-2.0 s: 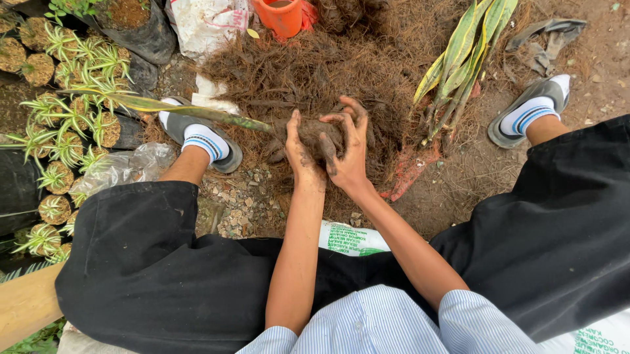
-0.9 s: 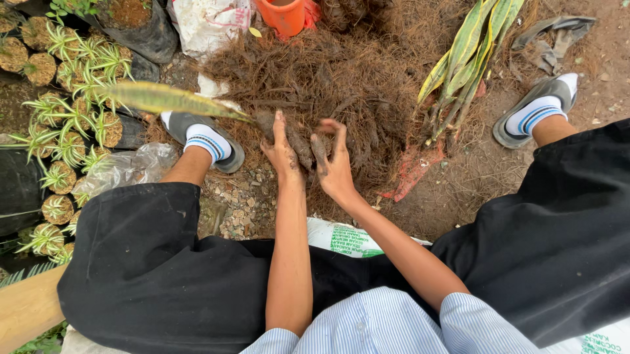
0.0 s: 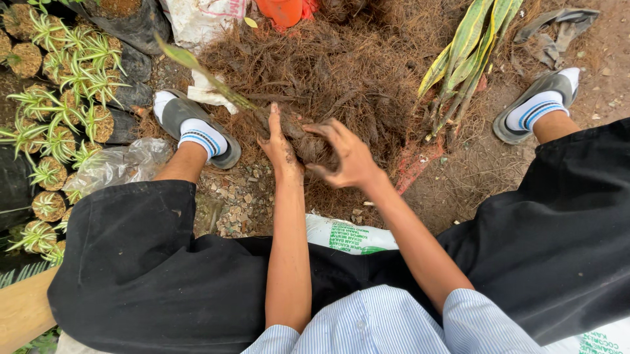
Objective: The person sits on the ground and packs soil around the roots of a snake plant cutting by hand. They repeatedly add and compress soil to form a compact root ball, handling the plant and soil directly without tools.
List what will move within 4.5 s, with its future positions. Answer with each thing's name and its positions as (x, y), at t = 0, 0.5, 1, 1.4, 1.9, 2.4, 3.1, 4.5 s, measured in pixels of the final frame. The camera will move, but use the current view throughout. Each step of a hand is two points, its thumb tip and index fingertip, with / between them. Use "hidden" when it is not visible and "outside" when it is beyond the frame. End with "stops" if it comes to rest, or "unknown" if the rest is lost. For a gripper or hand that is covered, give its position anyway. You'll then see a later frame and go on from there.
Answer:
snake plant cutting with root ball: (297, 134) (305, 132) (309, 136) (291, 122) (316, 135) (319, 113) (314, 138) (323, 143)
clump of brown fibrous soil: (394, 114) (392, 110) (395, 110) (320, 120) (329, 136) hidden hidden hidden
left hand: (274, 107)/(273, 106) (284, 113)/(267, 130) (298, 112)/(269, 132) (304, 118)/(283, 117) (301, 123)/(294, 114) (331, 118)/(299, 90) (302, 111)/(289, 110) (304, 108)/(316, 108)
right hand: (315, 166)/(312, 131) (387, 129)/(404, 109) (404, 98)/(404, 98) (329, 138)/(327, 125) (317, 148)/(336, 119) (331, 144)/(329, 120) (321, 174)/(323, 133) (351, 144)/(355, 134)

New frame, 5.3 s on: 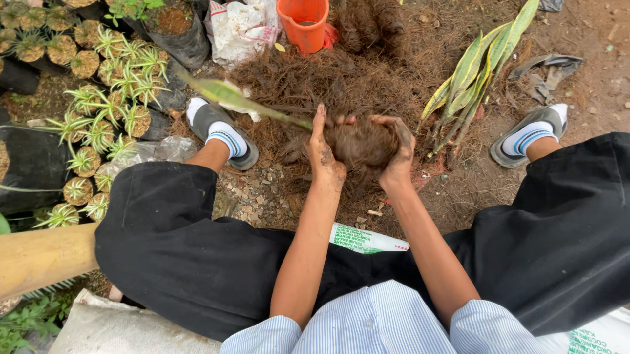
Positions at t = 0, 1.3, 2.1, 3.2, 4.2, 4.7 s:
left hand: (319, 110)/(328, 121) (318, 111)/(322, 121) (319, 112)/(325, 120) (341, 112)/(339, 114) (335, 119)/(339, 117) (350, 119)/(342, 109)
right hand: (400, 126)/(380, 127) (368, 133)/(364, 128) (371, 127)/(362, 126) (377, 126)/(361, 129) (378, 136)/(380, 133) (384, 146)/(365, 128)

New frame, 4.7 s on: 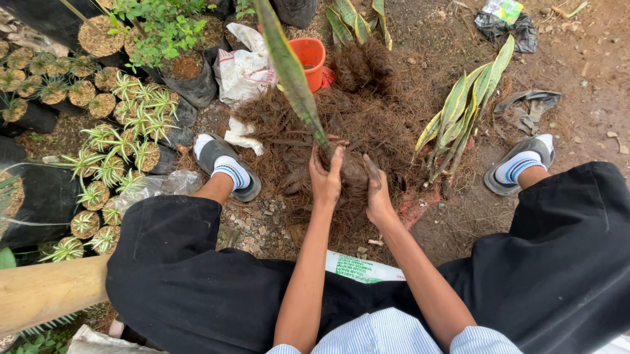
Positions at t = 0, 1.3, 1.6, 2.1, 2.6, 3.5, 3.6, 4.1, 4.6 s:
snake plant cutting with root ball: (346, 167) (342, 167) (337, 178) (341, 175) (338, 169) (334, 176) (332, 179) (337, 178) (334, 172)
left hand: (345, 151)/(337, 140) (330, 149)/(329, 147) (318, 150)/(303, 159) (325, 153)/(312, 154) (321, 150)/(317, 146) (318, 146)/(319, 162) (313, 145)/(316, 162) (318, 144)/(315, 158) (313, 147)/(314, 152)
right hand: (379, 175)/(360, 157) (371, 160)/(359, 161) (358, 162)/(346, 166) (374, 160)/(360, 161) (374, 158)/(358, 157) (365, 159)/(356, 159) (354, 162)/(362, 173) (364, 157)/(354, 161) (359, 161)/(357, 159)

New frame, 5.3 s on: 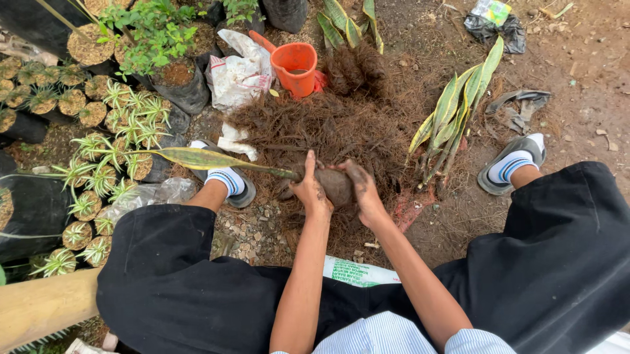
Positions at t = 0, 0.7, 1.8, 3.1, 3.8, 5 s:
left hand: (310, 153)/(309, 160) (309, 153)/(311, 167) (306, 155)/(314, 171) (306, 155)/(312, 173) (313, 158)/(319, 163) (313, 160)/(318, 167)
right hand: (355, 167)/(341, 173) (355, 165)/(337, 177) (372, 163)/(350, 167) (359, 175)/(351, 173) (365, 169)/(357, 164) (362, 170)/(354, 168)

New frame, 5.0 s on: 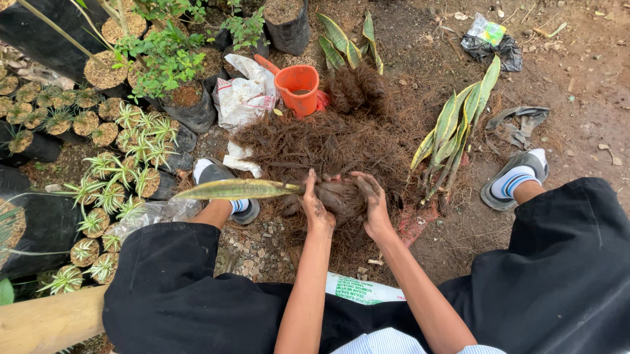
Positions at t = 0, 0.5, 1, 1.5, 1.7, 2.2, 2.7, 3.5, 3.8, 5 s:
snake plant cutting with root ball: (333, 196) (333, 188) (340, 186) (334, 187) (332, 192) (335, 186) (329, 177) (332, 201) (331, 195) (325, 192)
left hand: (312, 173)/(317, 181) (323, 176)/(310, 179) (334, 177)/(330, 171) (318, 175)/(325, 168) (313, 175)/(308, 176) (324, 173)/(327, 166) (343, 176)/(326, 167) (307, 169)/(315, 186) (308, 169)/(313, 178) (313, 173)/(314, 178)
right hand: (360, 183)/(352, 181) (354, 189)/(362, 184) (361, 188)/(361, 183) (365, 196)/(360, 182) (373, 189)/(351, 187) (366, 197)/(367, 177) (360, 184)/(353, 183) (355, 187)/(343, 190) (361, 182)/(351, 179) (335, 194)/(345, 183)

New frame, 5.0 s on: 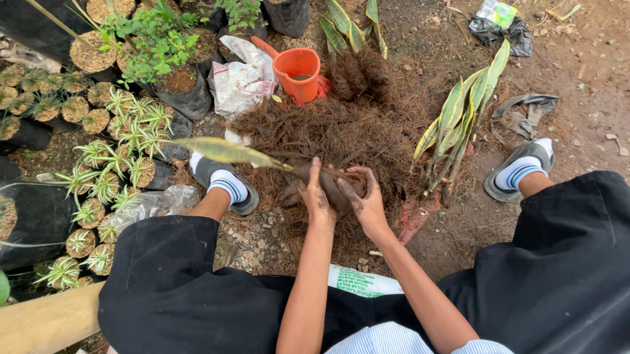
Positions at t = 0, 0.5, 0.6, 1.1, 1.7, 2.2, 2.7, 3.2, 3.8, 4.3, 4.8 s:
snake plant cutting with root ball: (328, 182) (322, 171) (323, 175) (335, 180) (337, 185) (333, 194) (332, 196) (321, 172) (318, 182) stops
left hand: (316, 162)/(317, 166) (335, 163)/(317, 165) (336, 165)/(323, 162) (329, 162)/(327, 162) (329, 164)/(309, 168) (320, 161)/(305, 169) (301, 161)/(297, 176) (334, 162)/(298, 164) (321, 167)/(316, 161) (316, 169)/(311, 163) (318, 169)/(310, 162)
right hand: (338, 184)/(348, 173) (343, 181)/(348, 173) (344, 186)/(347, 176) (365, 175)/(353, 176) (353, 176)/(350, 184) (352, 184)/(344, 179) (354, 184)/(345, 186) (361, 188)/(349, 186) (369, 204)/(378, 198) (385, 183)/(385, 180) (357, 218)/(343, 195)

